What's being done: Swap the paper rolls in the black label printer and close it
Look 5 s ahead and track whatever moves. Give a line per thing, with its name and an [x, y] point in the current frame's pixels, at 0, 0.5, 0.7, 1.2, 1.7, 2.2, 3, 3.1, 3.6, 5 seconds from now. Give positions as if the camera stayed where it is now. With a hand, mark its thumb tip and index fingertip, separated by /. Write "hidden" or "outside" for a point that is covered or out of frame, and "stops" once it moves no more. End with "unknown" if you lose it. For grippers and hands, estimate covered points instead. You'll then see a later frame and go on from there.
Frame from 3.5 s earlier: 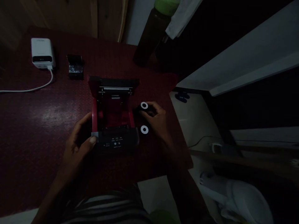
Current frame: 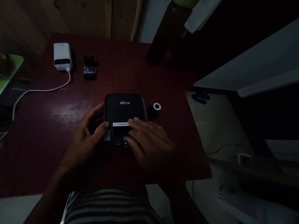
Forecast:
black label printer with hinged lid: [125, 121] [126, 124] [127, 123] [127, 123] [125, 120] [123, 115] [127, 119] [127, 119] [127, 119] [122, 115]
black paper roll with white end: hidden hidden hidden hidden [125, 120] [123, 116] [153, 138] stops
black paper roll with white end: [155, 108] [155, 108] [155, 108] [155, 108] [155, 108] [155, 108] [155, 108] [155, 108] [155, 108] [125, 116]
left hand: [114, 120]/[109, 104] [109, 130]/[105, 111] [110, 129]/[106, 110] [111, 128]/[107, 111] [109, 130]/[105, 111] [110, 132]/[105, 111] [110, 130]/[104, 111] [110, 130]/[104, 111] [110, 131]/[104, 111] [110, 132]/[106, 113]
right hand: [129, 132]/[124, 135] [145, 144]/[151, 133] [140, 149]/[153, 131] [134, 148]/[146, 130] [147, 131]/[143, 122] [124, 117]/[117, 119] [151, 141]/[150, 132] [149, 142]/[148, 132] [157, 117]/[159, 105] [129, 113]/[118, 115]

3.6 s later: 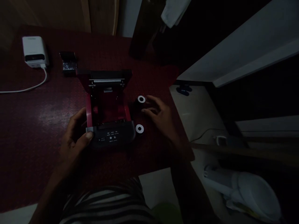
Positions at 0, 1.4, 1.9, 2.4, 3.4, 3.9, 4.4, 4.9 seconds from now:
black label printer with hinged lid: [109, 113] [104, 109] [106, 111] [108, 116] [109, 118] [110, 118] [111, 117] [110, 110]
black paper roll with white end: [140, 101] [111, 112] [110, 115] [110, 115] [110, 115] [110, 115] [110, 115] [109, 112]
left hand: [93, 128]/[87, 108] [93, 129]/[89, 110] [80, 118]/[81, 103] [87, 90]/[88, 95] [90, 121]/[90, 107] [92, 127]/[89, 110] [92, 126]/[89, 109] [97, 134]/[88, 109]
right hand: [142, 110]/[143, 99] [114, 109]/[103, 112] [110, 125]/[104, 132] [114, 128]/[105, 133] [123, 128]/[117, 117] [126, 133]/[133, 116] [125, 132]/[132, 116] [108, 111]/[100, 113]

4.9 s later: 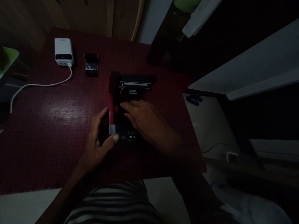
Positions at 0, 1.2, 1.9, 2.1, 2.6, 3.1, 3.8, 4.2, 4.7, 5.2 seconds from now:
black label printer with hinged lid: [130, 110] [129, 113] [129, 113] [128, 112] [130, 113] [132, 111] [132, 111] [131, 111] [134, 117] [131, 118]
black paper roll with white end: [155, 133] [155, 133] [155, 133] [155, 132] [175, 131] [131, 112] [129, 112] [130, 112] [131, 115] [131, 115]
black paper roll with white end: [127, 112] [178, 100] [157, 106] stops
left hand: [119, 131]/[109, 107] [116, 131]/[109, 107] [118, 130]/[110, 107] [118, 131]/[110, 108] [119, 131]/[113, 107] [119, 134]/[114, 106] [119, 134]/[114, 106] [117, 131]/[112, 107] [115, 79]/[116, 90] [123, 116]/[115, 97]
right hand: [128, 111]/[119, 112] [169, 104]/[178, 93] [159, 131]/[159, 122] [154, 138]/[150, 128] [168, 137]/[166, 122] [135, 113]/[125, 113] [130, 116]/[118, 118] [130, 121]/[128, 129] [139, 128]/[133, 132] [138, 130]/[134, 133]

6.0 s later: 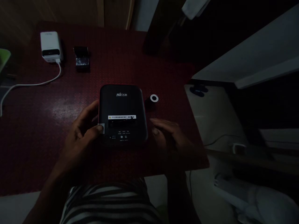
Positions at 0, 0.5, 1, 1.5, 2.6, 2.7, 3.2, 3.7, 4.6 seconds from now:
black label printer with hinged lid: [122, 116] [122, 116] [122, 117] [121, 114] [122, 109] [123, 110] [122, 111] [123, 111] [123, 109]
black paper roll with white end: [122, 112] [122, 112] [122, 112] [122, 112] [168, 121] [187, 128] [149, 133] [150, 132] hidden
black paper roll with white end: [152, 100] [152, 100] [152, 100] [152, 100] [152, 100] [152, 100] [152, 100] [153, 100] [121, 111]
right hand: [153, 128]/[149, 124] [150, 125]/[144, 124] [148, 127]/[141, 127] [150, 127]/[142, 128] [155, 127]/[157, 113] [171, 133]/[177, 120] [148, 138]/[146, 126] [152, 108]/[154, 96] [128, 112]/[119, 113]

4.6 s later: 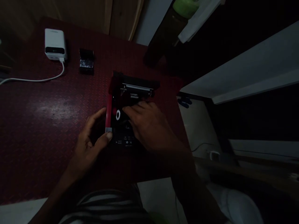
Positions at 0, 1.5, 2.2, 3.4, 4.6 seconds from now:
black label printer with hinged lid: [129, 114] [131, 118] [128, 121] [129, 119] [129, 113]
left hand: [113, 129]/[107, 109] [116, 71]/[116, 83] [118, 119]/[110, 99] [112, 126]/[107, 106] [111, 128]/[108, 108]
right hand: [132, 117]/[122, 117] [134, 130]/[125, 132] [133, 135]/[122, 134] [150, 133]/[150, 123] [125, 114]/[119, 111]

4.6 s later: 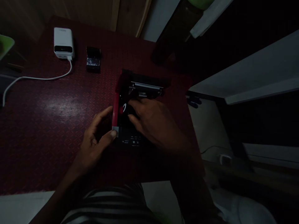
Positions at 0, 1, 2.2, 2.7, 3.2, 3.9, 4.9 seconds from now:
black label printer with hinged lid: [135, 112] [134, 115] [136, 111] [135, 111] [136, 113] [139, 119] [135, 120]
black paper roll with white end: hidden [155, 137] [133, 113] [132, 114] [133, 115] hidden hidden
black paper roll with white end: [132, 110] [163, 113] hidden [164, 112] stops
left hand: [117, 127]/[114, 107] [118, 126]/[111, 107] [117, 127]/[113, 108] [116, 126]/[113, 108] [116, 127]/[113, 109] [126, 96]/[123, 97] [118, 127]/[113, 105]
right hand: [131, 113]/[125, 110] [157, 118]/[162, 109] [137, 117]/[128, 117] [133, 113]/[124, 115] [134, 123]/[127, 130] [146, 138]/[135, 138] [151, 143]/[165, 125]

